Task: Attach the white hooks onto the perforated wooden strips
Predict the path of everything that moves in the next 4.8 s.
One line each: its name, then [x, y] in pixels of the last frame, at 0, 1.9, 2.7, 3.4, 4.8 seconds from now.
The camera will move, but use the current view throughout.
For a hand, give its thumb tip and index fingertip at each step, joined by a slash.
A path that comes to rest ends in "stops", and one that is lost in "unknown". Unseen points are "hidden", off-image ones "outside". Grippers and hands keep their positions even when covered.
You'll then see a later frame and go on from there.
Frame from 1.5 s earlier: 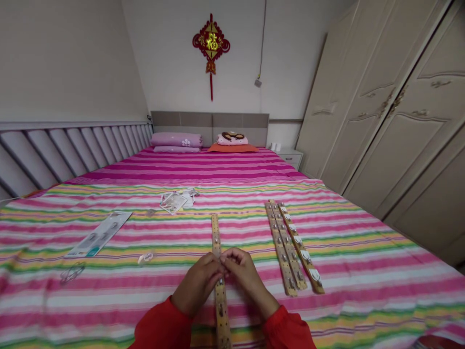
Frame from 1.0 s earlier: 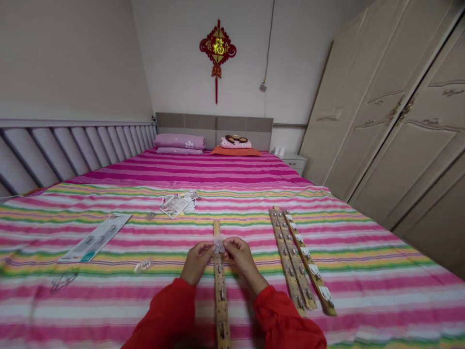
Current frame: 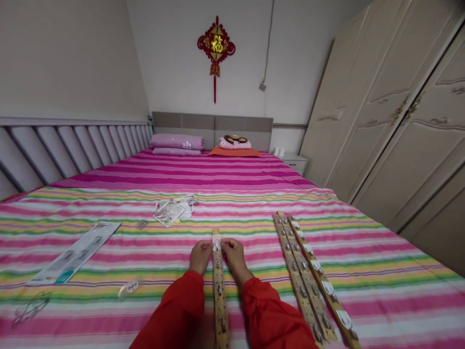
clear adhesive hook: [217, 246] [218, 266] [219, 272] [219, 272] hidden
clear adhesive hook: [129, 288] [129, 288] hidden hidden [209, 308]
left hand: [215, 243]/[212, 244] [216, 264]/[220, 266] [131, 296]/[132, 278] [128, 285]/[129, 279] [210, 292]/[215, 269]

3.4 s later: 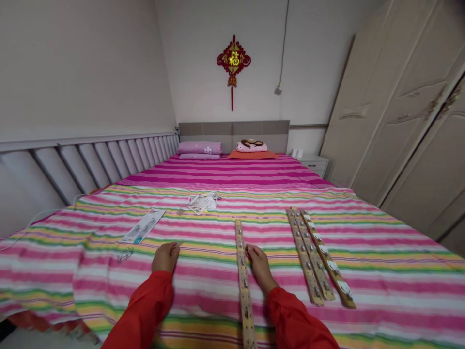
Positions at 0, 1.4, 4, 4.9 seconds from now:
clear adhesive hook: hidden [235, 258] [237, 224] [238, 222]
left hand: [178, 248]/[177, 245] [236, 247]/[238, 236] [235, 226]/[233, 222] [224, 248]/[223, 243]
right hand: [248, 246]/[245, 246] [238, 254]/[237, 256] [239, 224]/[241, 224] [270, 303]/[266, 306]

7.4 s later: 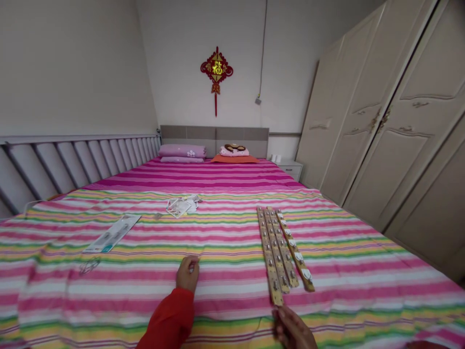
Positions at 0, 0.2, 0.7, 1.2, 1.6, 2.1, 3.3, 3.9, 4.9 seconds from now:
perforated wooden strip: [267, 249] [267, 249] [267, 249] [267, 249] [267, 249] [267, 249] [245, 243] [175, 224] [181, 228]
left hand: [196, 264]/[198, 262] [194, 280]/[194, 278] [195, 297]/[180, 255] [195, 285]/[169, 256] [200, 288]/[180, 259] [211, 301]/[202, 277] [220, 294]/[220, 283] [191, 246]/[190, 243] [176, 226]/[182, 228]

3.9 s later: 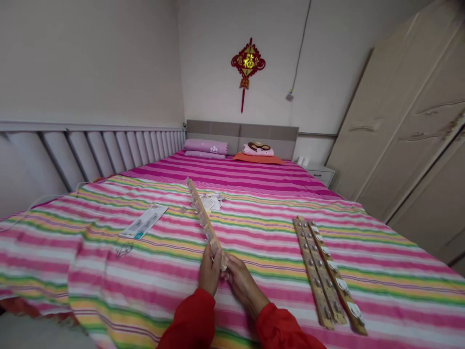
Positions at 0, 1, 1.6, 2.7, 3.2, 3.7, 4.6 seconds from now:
perforated wooden strip: [206, 222] [209, 225] [214, 232] hidden [221, 263] [233, 257] [234, 251]
left hand: [220, 248]/[217, 243] [204, 223]/[208, 225] [199, 216]/[193, 214] [182, 211]/[188, 214] [190, 210]/[193, 218] [205, 225]/[205, 221] [233, 258]/[233, 248]
right hand: [224, 256]/[218, 257] [231, 251]/[225, 254] [242, 266]/[235, 270] unknown

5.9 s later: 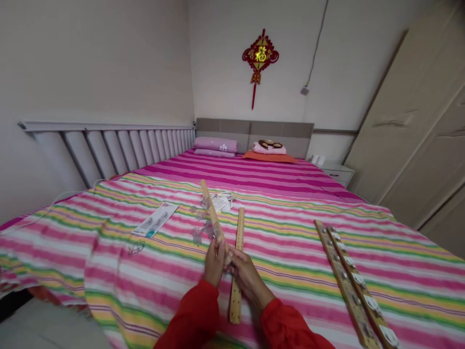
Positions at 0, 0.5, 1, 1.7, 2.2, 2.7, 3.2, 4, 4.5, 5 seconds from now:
perforated wooden strip: [215, 221] [212, 229] [219, 241] [253, 255] [251, 260] [249, 254] stops
perforated wooden strip: [341, 278] [341, 278] [341, 278] [341, 278] [341, 278] [341, 278] [341, 278] [262, 242] [213, 224] [214, 221]
left hand: [224, 240]/[225, 241] [205, 226]/[211, 233] unknown
right hand: [227, 253]/[221, 248] [231, 258]/[226, 255] [243, 280]/[236, 274] [263, 300]/[258, 293] [258, 303]/[258, 288] [293, 312]/[281, 313] [386, 336]/[377, 341] [289, 287]/[285, 282] [233, 252]/[228, 249] [234, 246]/[229, 242]

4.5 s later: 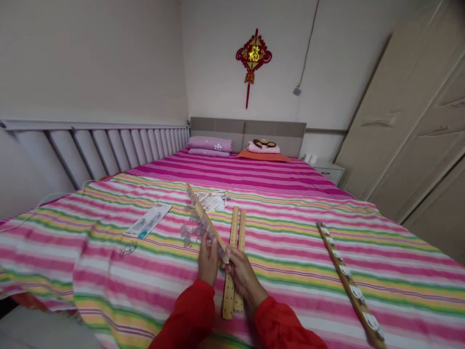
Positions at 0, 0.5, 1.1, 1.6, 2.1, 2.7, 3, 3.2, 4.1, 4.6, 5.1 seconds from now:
perforated wooden strip: [207, 223] [208, 219] [210, 219] [212, 227] [215, 244] [257, 251] [254, 257] [253, 259] [257, 264] stops
wooden strip with white hooks: [347, 277] [347, 277] [347, 277] [347, 277] [347, 277] [347, 277] [347, 277] [347, 277] [347, 277] [345, 278] [249, 239]
left hand: [217, 237]/[208, 231] [202, 224]/[203, 221] [208, 232]/[205, 224] [201, 223]/[206, 224] unknown
right hand: [226, 249]/[221, 247] [227, 243]/[223, 240] [229, 242]/[225, 239] [239, 256]/[232, 252] [251, 285]/[241, 276] [274, 303]/[269, 298] [262, 298]/[258, 295] [259, 303]/[253, 300] [405, 348]/[380, 345] [374, 328]/[368, 324] [276, 285]/[272, 277]

